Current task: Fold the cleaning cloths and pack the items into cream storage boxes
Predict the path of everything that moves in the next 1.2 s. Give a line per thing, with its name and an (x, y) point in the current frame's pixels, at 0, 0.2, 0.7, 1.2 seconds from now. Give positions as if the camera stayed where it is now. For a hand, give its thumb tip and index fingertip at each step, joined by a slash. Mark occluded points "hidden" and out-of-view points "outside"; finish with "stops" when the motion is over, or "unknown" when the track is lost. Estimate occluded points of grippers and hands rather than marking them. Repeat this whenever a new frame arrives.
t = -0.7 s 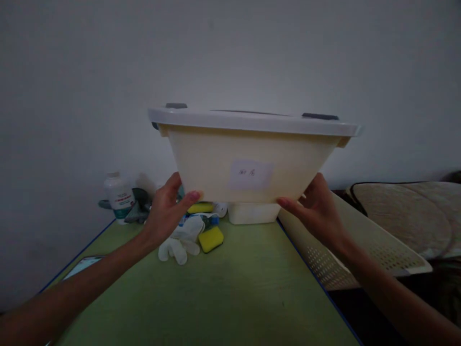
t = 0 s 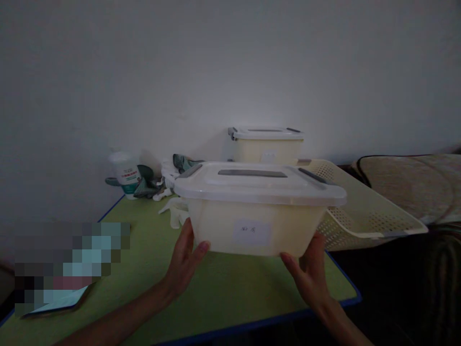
cream storage box: (254, 226) (259, 241) (265, 255) (268, 252)
white box lid with grey handle: (258, 181) (260, 197) (270, 216) (270, 213)
left hand: (207, 237)/(203, 216) (218, 250)/(213, 224) (231, 258)/(229, 230) (222, 200)/(218, 189)
right hand: (282, 248)/(297, 227) (285, 255)/(295, 231) (289, 258)/(289, 243) unknown

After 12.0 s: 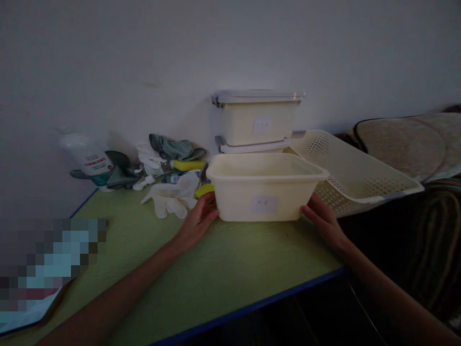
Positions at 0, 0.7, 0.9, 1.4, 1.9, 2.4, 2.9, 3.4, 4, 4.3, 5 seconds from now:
cream storage box: (263, 188) (270, 185) (271, 185) (277, 187) (278, 180) stops
white rubber gloves: (173, 196) (173, 196) (173, 196) (173, 196) (173, 196) (173, 196) (171, 187) (173, 199) (168, 210) (163, 208) (162, 205)
left hand: (218, 209)/(218, 194) (223, 223)/(225, 199) (225, 224)/(226, 198) (225, 232)/(231, 206) (228, 231)/(232, 206) (211, 218)/(218, 214) (178, 210)/(183, 194) (175, 214)/(178, 211) (179, 206)/(176, 206) (162, 192)/(160, 199) (179, 209)/(179, 189)
right hand: (301, 205)/(293, 188) (302, 198)/(301, 184) (303, 200)/(306, 190) (308, 202)/(312, 192) unknown

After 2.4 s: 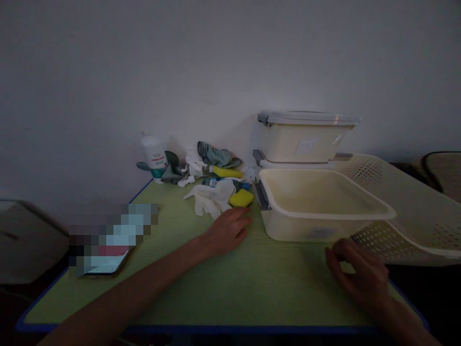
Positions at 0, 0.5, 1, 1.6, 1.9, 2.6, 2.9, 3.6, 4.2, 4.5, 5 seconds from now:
white rubber gloves: (212, 197) (212, 190) (214, 202) (213, 212) (211, 209) (215, 207) (213, 204) (149, 169) (196, 180) (199, 200) (199, 200)
left hand: (244, 227)/(250, 224) (214, 212)/(219, 198) (210, 215)/(214, 213) (216, 208)/(214, 208) (205, 194)/(202, 199) (217, 212)/(217, 193) (214, 206)/(212, 207) (150, 178)/(133, 171) (205, 194)/(194, 172) (225, 161)/(217, 143) (228, 169)/(226, 163)
right hand: (328, 247)/(336, 263) (221, 217)/(216, 218) (221, 218)/(213, 211) (222, 217)/(216, 214) (223, 209)/(220, 206) (227, 207)/(223, 204) (226, 210)/(221, 201) (229, 212)/(223, 205) (225, 216)/(219, 212) stops

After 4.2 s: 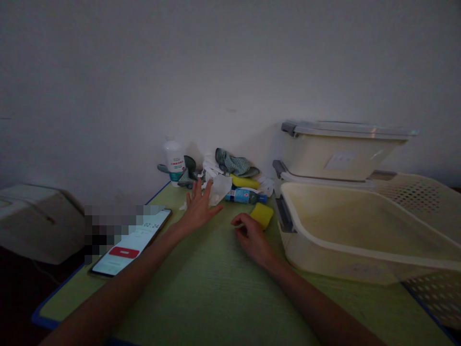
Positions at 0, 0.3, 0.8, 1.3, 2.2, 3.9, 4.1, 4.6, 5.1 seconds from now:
white rubber gloves: (213, 191) (204, 216) stops
green cleaning cloth: (235, 163) (235, 163) (244, 169) (243, 139) (221, 178) stops
large yellow sponge: (245, 182) (245, 182) (245, 182) (245, 182) (251, 183) (251, 179) (250, 171) (275, 147) (368, 199)
left hand: (219, 203)/(210, 180) (242, 171)/(235, 151) (244, 178)/(243, 172) (227, 135)/(225, 137) (246, 186)/(246, 180) (248, 190)/(242, 176) (249, 184)/(242, 168) (270, 151)/(261, 128) (356, 196)/(368, 177)
right hand: (239, 231)/(233, 226) (239, 231)/(233, 227) (238, 231)/(232, 227) (236, 230)/(232, 228) (236, 230)/(232, 228) (228, 240)/(225, 241) stops

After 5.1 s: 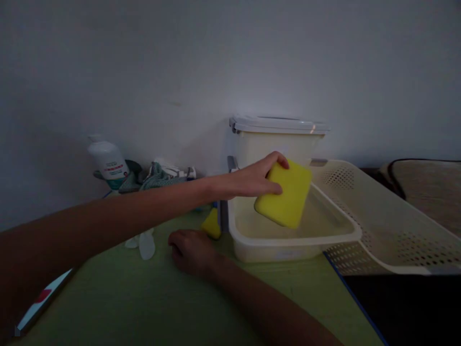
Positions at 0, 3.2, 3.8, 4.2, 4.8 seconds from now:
cream storage box: (292, 231) hidden (283, 214) stops
white rubber gloves: (143, 241) (143, 241) (143, 241) (143, 241) (144, 227)
large yellow sponge: (284, 192) (294, 229) (260, 216) stops
right hand: (175, 249)/(170, 249) (293, 211)/(279, 216) (236, 231)/(221, 239) (180, 263)/(178, 269) (187, 264)/(179, 269)

